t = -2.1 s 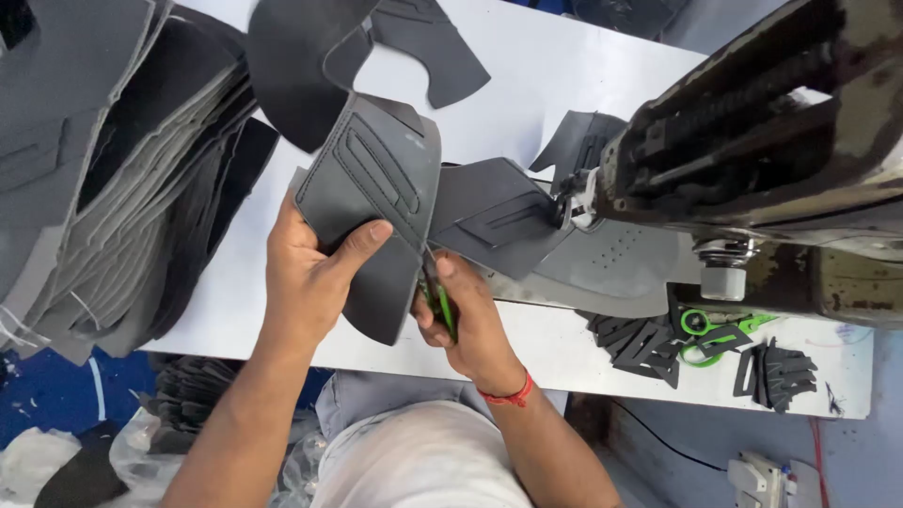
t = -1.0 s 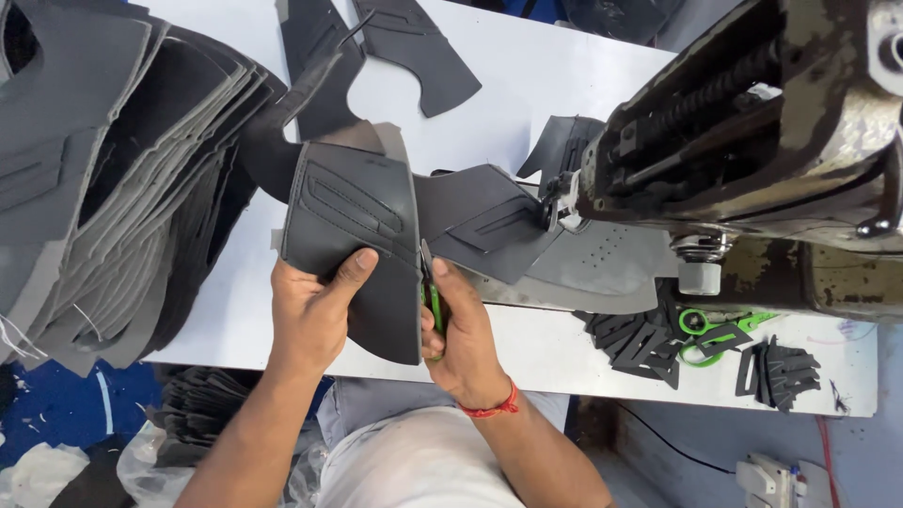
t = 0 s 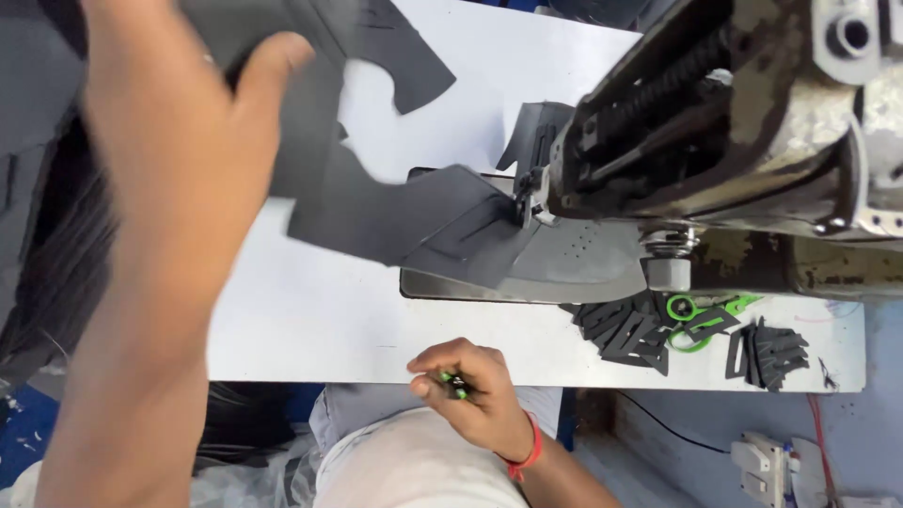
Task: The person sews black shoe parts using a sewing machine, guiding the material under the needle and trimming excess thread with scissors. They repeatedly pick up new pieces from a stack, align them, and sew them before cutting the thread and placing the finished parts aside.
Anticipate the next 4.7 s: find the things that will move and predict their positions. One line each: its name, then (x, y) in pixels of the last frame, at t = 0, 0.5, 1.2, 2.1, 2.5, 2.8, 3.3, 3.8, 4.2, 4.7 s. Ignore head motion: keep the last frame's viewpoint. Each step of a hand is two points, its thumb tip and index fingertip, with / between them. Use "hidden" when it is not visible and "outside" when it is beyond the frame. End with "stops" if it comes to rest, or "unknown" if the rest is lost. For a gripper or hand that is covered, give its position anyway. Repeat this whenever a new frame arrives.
green-handled thread snips: (450, 384) (585, 321) (584, 289) hidden hidden hidden hidden (609, 284) (610, 269) hidden
black shoe upper: (515, 240) (511, 265) (508, 229) (450, 233) (505, 232) (479, 255) (515, 292) (496, 296) (493, 263) (477, 230)
left hand: (275, 84)/outside (512, 294)/(474, 221) (518, 256)/(482, 191) (511, 308)/(496, 343) (491, 234)/(502, 208) (499, 254)/(482, 184) (516, 279)/(497, 203) (502, 263)/(494, 194) (509, 225)/(508, 156) (512, 178)/(537, 113)
right hand: (415, 384)/(421, 368) (549, 313)/(565, 268) (542, 274)/(561, 236) (662, 327)/(655, 310) unknown

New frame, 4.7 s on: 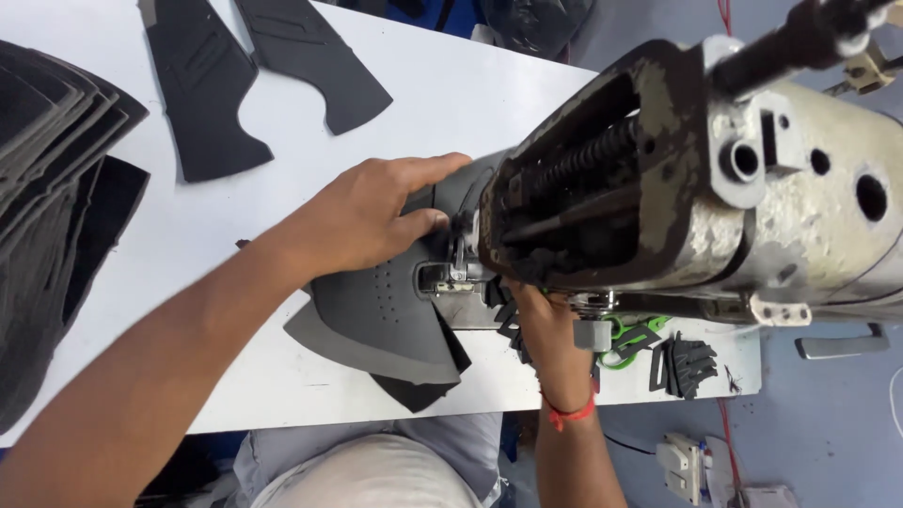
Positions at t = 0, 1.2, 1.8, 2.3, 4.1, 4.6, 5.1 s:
green-handled thread snips: hidden (568, 309) (507, 344) (529, 324) hidden hidden (667, 331)
black shoe upper: (409, 268) (455, 269) (437, 273) (426, 272) (436, 192) stops
left hand: (440, 221)/(465, 157) (458, 308)/(457, 257) (425, 277)/(427, 258) (419, 318)/(413, 227) unknown
right hand: (527, 286)/(515, 271) (532, 301)/(539, 295) (472, 338)/(480, 304) (496, 310)/(501, 284) (590, 206)/(597, 186) (630, 189)/(640, 163) (636, 298)/(660, 292)

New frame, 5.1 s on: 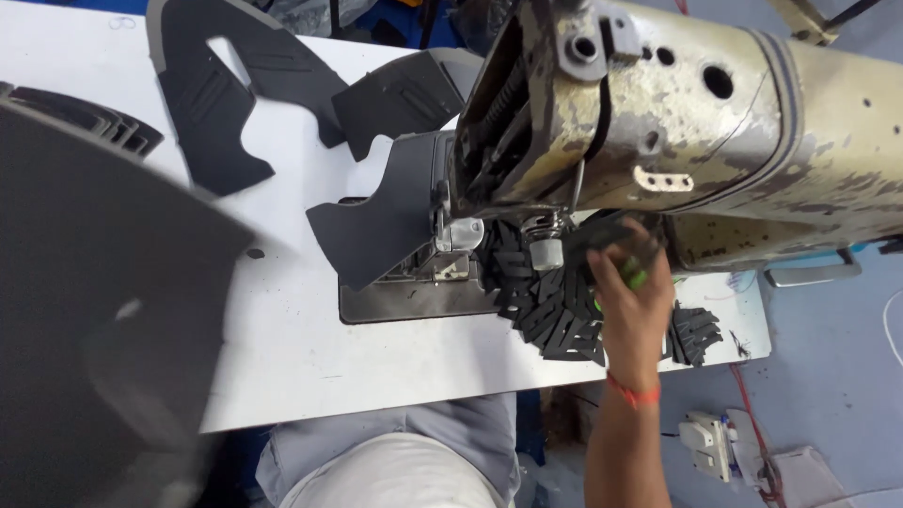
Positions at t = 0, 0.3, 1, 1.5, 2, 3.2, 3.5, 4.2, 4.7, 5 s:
green-handled thread snips: (631, 277) (751, 388) (520, 410) (537, 404) (533, 393) (499, 339) (500, 325) (497, 293) (501, 269) (496, 263)
black shoe upper: (106, 303) (467, 417) (449, 382) (444, 372) (448, 373) (429, 319) (431, 305) (421, 286) (424, 259) (422, 240)
small black slotted overlay piece: (621, 237) (722, 346) (461, 384) (451, 378) (446, 380) (438, 330) (439, 319) (444, 279) (439, 248) (436, 234)
left hand: outside/(173, 473) (424, 422)/(421, 392) (426, 380)/(451, 327) (449, 371)/(453, 331) (447, 367)/(451, 327) (439, 273)/(427, 278) (442, 261)/(433, 266) (453, 253)/(424, 207) (449, 243)/(422, 173) (433, 226)/(428, 167)
right hand: (599, 253)/(620, 245) (691, 348)/(694, 348) (480, 400)/(488, 371) (513, 386)/(507, 367) (501, 388)/(488, 375) (456, 342)/(454, 316) (456, 326)/(456, 299) (459, 289)/(483, 284) (460, 267)/(481, 263) (459, 247)/(455, 259)

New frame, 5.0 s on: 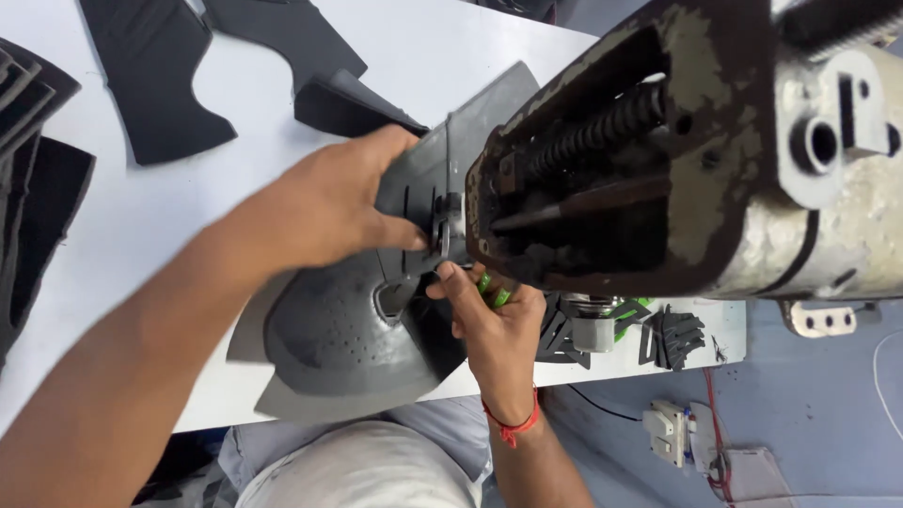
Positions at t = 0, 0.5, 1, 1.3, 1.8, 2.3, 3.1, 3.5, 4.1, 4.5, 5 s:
green-handled thread snips: (494, 291) (622, 494) (470, 473) (463, 455) (432, 389) (439, 393) (455, 402) (516, 335) (516, 338) (516, 314) (533, 308)
black shoe upper: (353, 110) (353, 110) (353, 110) (322, 127) (222, 197) (54, 222) (250, 81) stops
black shoe upper: (402, 261) (419, 265) (417, 277) (396, 291) (396, 291) (396, 291) (416, 322) (410, 332) (413, 320) (411, 291) (392, 257)
small black slotted overlay piece: (419, 226) (386, 214) (386, 208) (403, 232) (403, 232) (403, 232) (410, 274) (413, 295) (421, 280) (419, 247) (410, 202)
left hand: (419, 247)/(415, 159) (410, 255)/(379, 206) (393, 261)/(351, 230) (262, 138)/(264, 122) (287, 185)/(262, 143) (225, 263)/(232, 244) (417, 306)/(402, 222) (436, 339)/(419, 270) (442, 332)/(417, 258) (438, 303)/(411, 213) (393, 218)/(363, 225)
right hand: (449, 267)/(443, 279) (564, 469)/(592, 463) (421, 483)/(433, 462) (418, 465)/(424, 443) (434, 397)/(408, 394) (294, 291)/(294, 298) (420, 365)/(455, 314) (477, 321)/(486, 298) (479, 320)/(487, 287) (481, 284)/(481, 279) (510, 286)/(514, 290)

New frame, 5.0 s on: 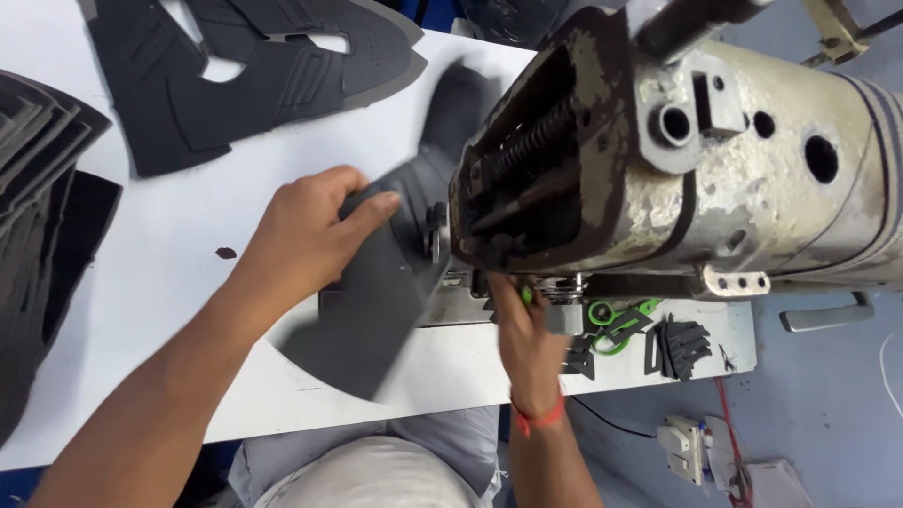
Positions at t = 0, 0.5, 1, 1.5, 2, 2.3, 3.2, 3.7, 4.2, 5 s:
green-handled thread snips: (526, 294) (488, 354) (523, 310) (520, 312) (521, 294) hidden hidden (554, 302) (530, 329) (491, 372)
black shoe upper: (395, 247) (365, 299) (405, 334) (399, 324) (396, 296) (405, 274) (377, 237) (430, 240) (435, 254) (432, 273)
small black slotted overlay piece: (412, 205) (432, 251) (452, 299) (449, 299) (444, 273) (445, 239) (463, 261) (475, 276) (479, 282) (451, 299)
left hand: (394, 209)/(369, 220) (427, 387)/(412, 361) (431, 325)/(404, 260) (420, 313)/(411, 244) (419, 277)/(414, 209) (418, 245)/(413, 177) (433, 195)/(463, 140) (441, 310)/(423, 269) (437, 299)/(429, 280) (420, 329)/(378, 248)
right hand: (504, 274)/(508, 277) (458, 340)/(472, 288) (491, 305)/(503, 275) (485, 303)/(496, 294) (491, 278)/(490, 271) (511, 272)/(508, 257) (539, 255)/(542, 236) (518, 292)/(527, 277) (515, 306)/(523, 296) (457, 357)/(467, 326)

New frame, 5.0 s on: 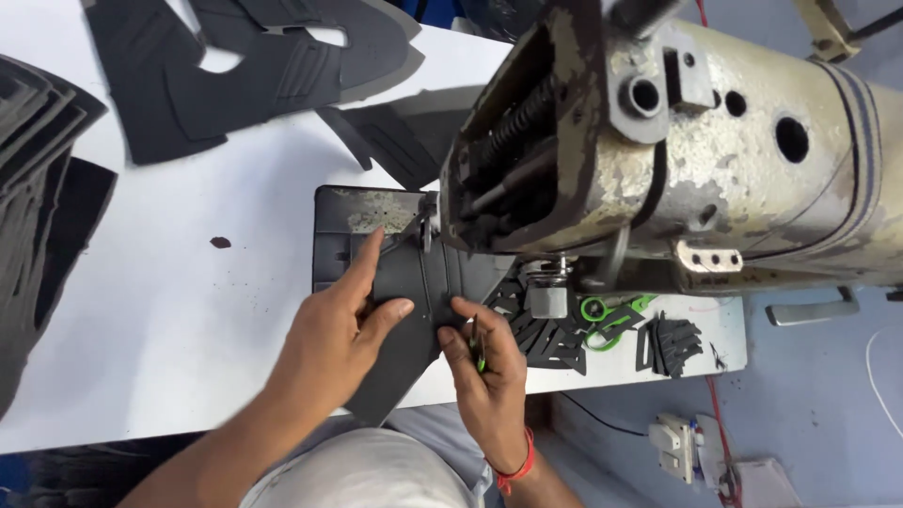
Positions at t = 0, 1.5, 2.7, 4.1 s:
green-handled thread snips: (478, 350) (473, 353) (456, 365) (511, 314)
black shoe upper: (423, 254) (381, 201) stops
left hand: (409, 304)/(369, 225) (258, 295)/(244, 265) (280, 365)/(256, 316) (304, 366)/(278, 329)
right hand: (445, 335)/(456, 305) (465, 337)/(464, 325) (457, 364)/(450, 339) (500, 296)/(500, 291)

